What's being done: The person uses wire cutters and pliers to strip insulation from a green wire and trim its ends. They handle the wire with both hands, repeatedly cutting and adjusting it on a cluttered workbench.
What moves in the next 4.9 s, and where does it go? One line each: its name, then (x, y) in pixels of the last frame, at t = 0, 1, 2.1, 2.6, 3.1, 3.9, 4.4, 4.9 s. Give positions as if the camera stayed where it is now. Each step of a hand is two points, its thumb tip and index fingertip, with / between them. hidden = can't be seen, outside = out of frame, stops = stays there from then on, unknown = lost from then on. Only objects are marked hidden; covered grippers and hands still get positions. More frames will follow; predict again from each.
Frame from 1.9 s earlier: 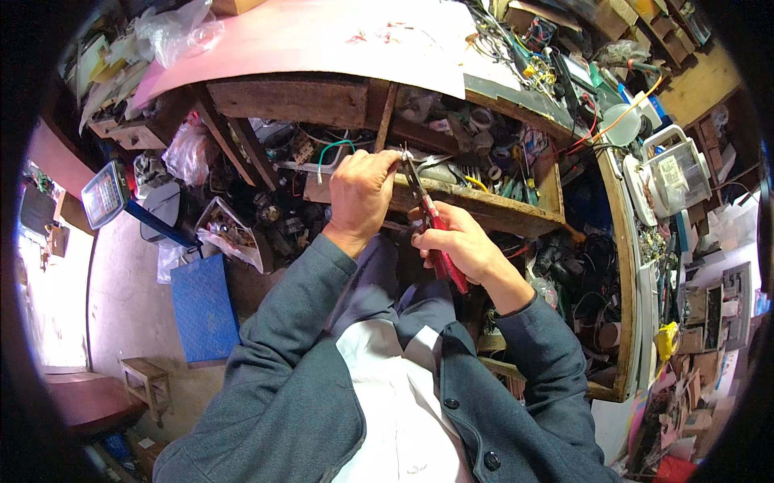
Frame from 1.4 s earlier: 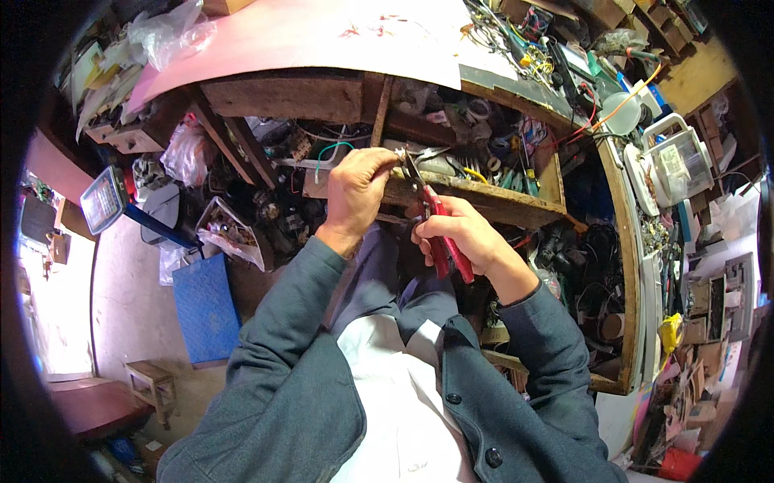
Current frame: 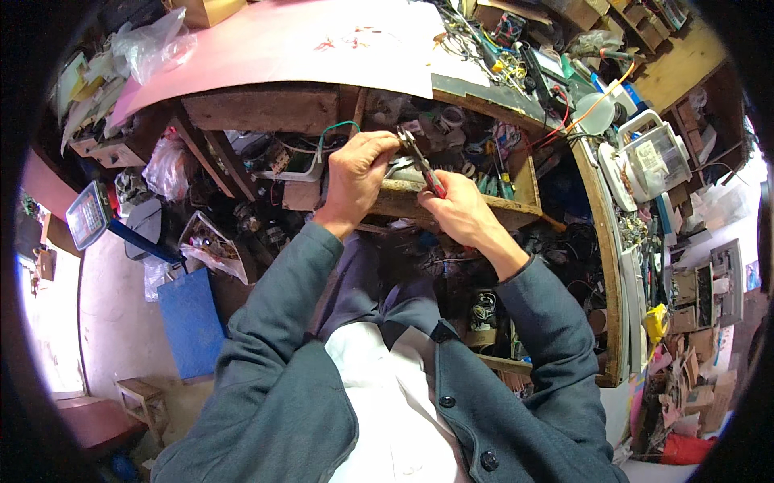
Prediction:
red-handled cutting shears: (431, 180) (458, 166) (471, 168) hidden hidden (469, 161) (466, 152) (469, 162)
short green wire: (336, 126) (412, 159) (399, 164) stops
small white connector piece: (403, 138) hidden hidden hidden (427, 126) (386, 178) (342, 173) (333, 178)
left hand: (390, 152)/(396, 140) (399, 158)/(400, 156) (388, 136)/(394, 129) (387, 139)/(395, 136) (396, 134)/(401, 133) (381, 188)/(378, 177) (335, 180)/(347, 193) (322, 185)/(332, 201)
right hand: (425, 197)/(430, 197) (467, 175)/(468, 174) (463, 186)/(485, 160) (431, 121)/(432, 116) (433, 128)/(431, 125) (459, 173)/(475, 152) (473, 181)/(486, 164) (479, 175)/(489, 158)

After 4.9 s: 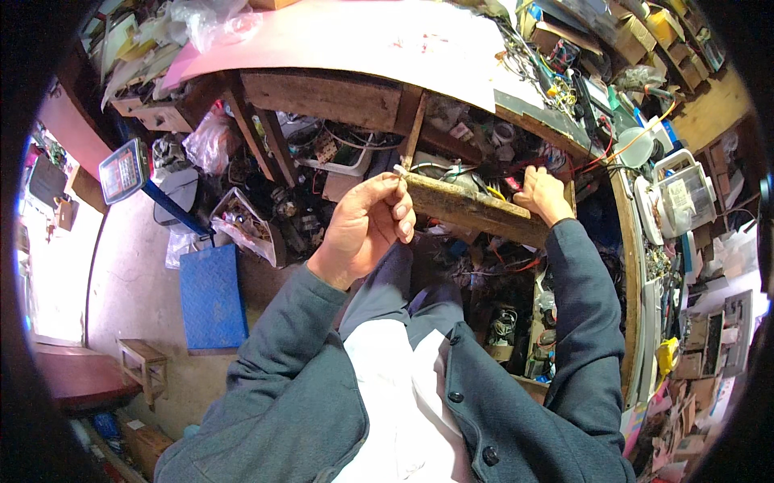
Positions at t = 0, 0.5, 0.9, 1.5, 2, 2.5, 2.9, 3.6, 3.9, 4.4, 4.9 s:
red-handled cutting shears: (514, 179) (543, 159) (513, 154) (485, 197) (504, 204) (467, 218) (466, 217) (464, 224) (466, 220) (469, 229) (468, 232)
small white connector piece: (400, 170) (387, 168) (446, 167) (442, 193) (444, 188) (429, 179) (432, 182) (439, 184) (435, 189) (450, 196) (450, 201)
left hand: (388, 176)/(397, 192) (385, 177)/(394, 186) (428, 162)/(437, 166) (444, 198)/(451, 204) (444, 192)/(448, 192) (427, 192)/(427, 180) (430, 190)/(431, 183) (423, 181)/(434, 185) (421, 186)/(437, 190) (433, 199)/(444, 199) (430, 204)/(441, 204)
right hand: (521, 193)/(533, 178) (540, 168)/(551, 172) (522, 177)/(512, 181) (459, 251)/(441, 202) (472, 254)/(473, 199) (477, 252)/(483, 208) (476, 251)/(485, 206) (471, 253)/(488, 205) (476, 250)/(491, 204) (476, 255)/(483, 213) (480, 253)/(486, 213)

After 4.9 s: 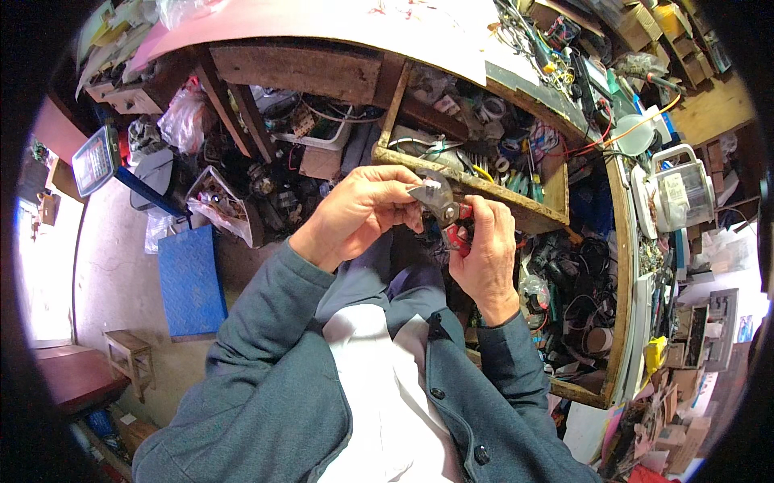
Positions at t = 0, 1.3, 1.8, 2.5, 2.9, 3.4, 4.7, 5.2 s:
red-handled cutting shears: (451, 216) (448, 231) (447, 230) (446, 231) (437, 233) (417, 247) (387, 251) (401, 256)
small white connector piece: (431, 184) (438, 189) (437, 193) (435, 193) (423, 196) (395, 213) (358, 240) (366, 235)
left hand: (408, 187)/(421, 187) (422, 190)/(428, 183) (419, 193)/(426, 184) (417, 194)/(424, 185) (406, 197)/(413, 189) (378, 215)/(385, 211) (351, 235)/(357, 225) (353, 236)/(360, 226)
right hand: (463, 239)/(472, 197) (448, 257)/(449, 212) (447, 253)/(454, 213) (444, 253)/(454, 220) (440, 259)/(447, 226) (427, 269)/(428, 242) (405, 273)/(407, 244) (401, 274)/(407, 245)

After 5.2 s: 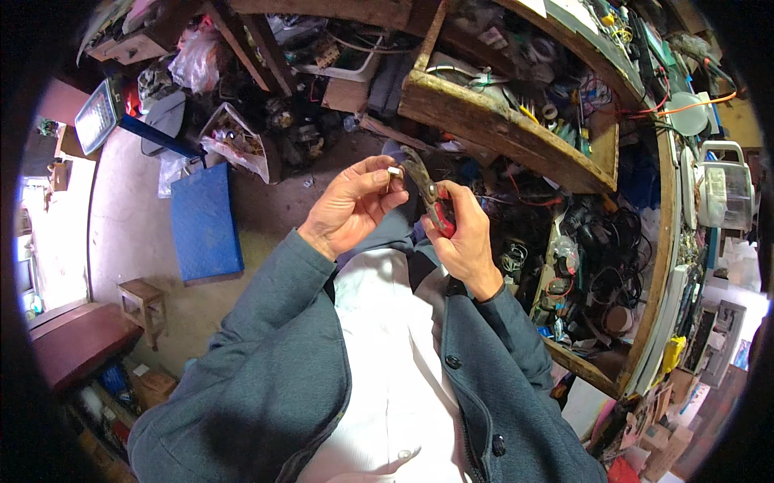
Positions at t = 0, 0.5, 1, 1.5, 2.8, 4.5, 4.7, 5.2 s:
left hand: (379, 172)/(388, 161) (381, 167)/(388, 157) (383, 170)/(387, 157) (390, 176)/(384, 143) (390, 190)/(394, 153) (392, 185)/(394, 161) (391, 186)/(394, 161) (393, 174)/(396, 152)
right hand: (431, 220)/(441, 187) (433, 221)/(441, 189) (436, 223)/(445, 188) (456, 231)/(458, 183) (452, 236)/(455, 194) (446, 236)/(453, 211) (448, 237)/(453, 215) (450, 234)/(454, 191)

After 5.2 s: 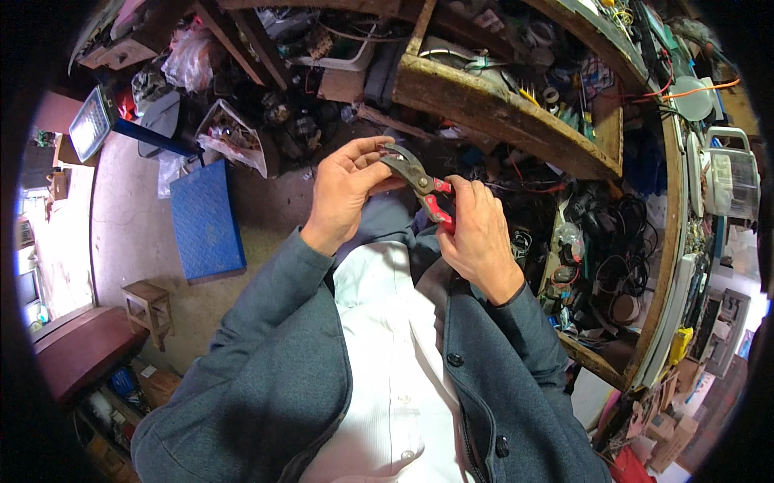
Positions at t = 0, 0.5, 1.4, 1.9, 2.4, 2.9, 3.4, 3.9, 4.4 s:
red-handled cutting shears: (427, 190) (435, 187) (559, 110) (566, 112) stops
small white connector piece: hidden (396, 150) (373, 161) (371, 159) (371, 155) (371, 154) (382, 115) (383, 122) (444, 11)
left hand: (389, 164)/(392, 141) (390, 152)/(389, 125) (367, 158)/(376, 153) (358, 160)/(373, 154) (359, 156)/(377, 148) (364, 161)/(371, 150) (369, 117)/(387, 113) (372, 124)/(386, 122) (440, 12)/(439, 7)
right hand: (451, 225)/(453, 179) (454, 230)/(453, 176) (557, 112)/(570, 99) (404, 195)/(406, 187) (415, 179)/(416, 175) (563, 56)/(566, 45) (555, 3)/outside (535, 57)/(529, 48) (508, 80)/(508, 72)

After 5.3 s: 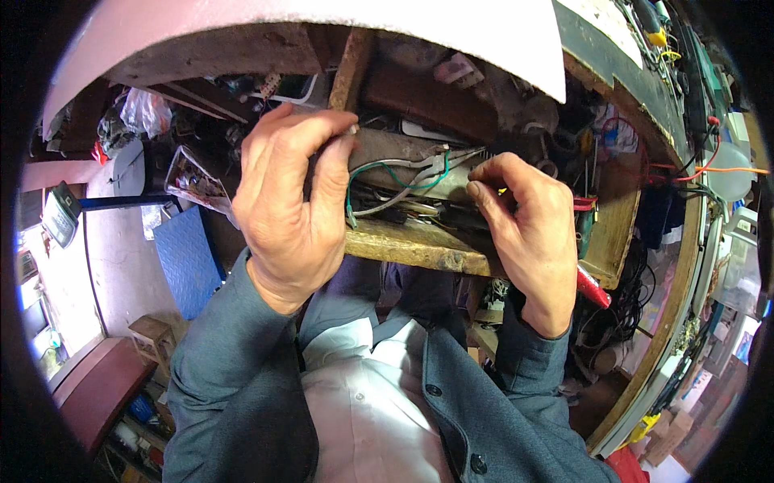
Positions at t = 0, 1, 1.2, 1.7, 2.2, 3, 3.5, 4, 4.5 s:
small white connector piece: (354, 128) (394, 133) (412, 139) (416, 170) (421, 171) (425, 174) (420, 177) (424, 177) (422, 184)
left hand: (345, 140)/(345, 121) (382, 144)/(381, 124) (395, 149)/(398, 133) (402, 175)/(413, 155) (407, 174)/(410, 157) (416, 187)/(406, 177) (409, 182)/(398, 178) (412, 189)/(396, 180) (412, 193)/(396, 184)
right hand: (480, 186)/(486, 177) (471, 170)/(481, 164) (441, 162)/(445, 137) (418, 202)/(421, 171) (428, 188)/(430, 181) (443, 178)/(447, 175) (438, 182)/(442, 178) (439, 179)/(444, 176) (440, 172)/(448, 170)

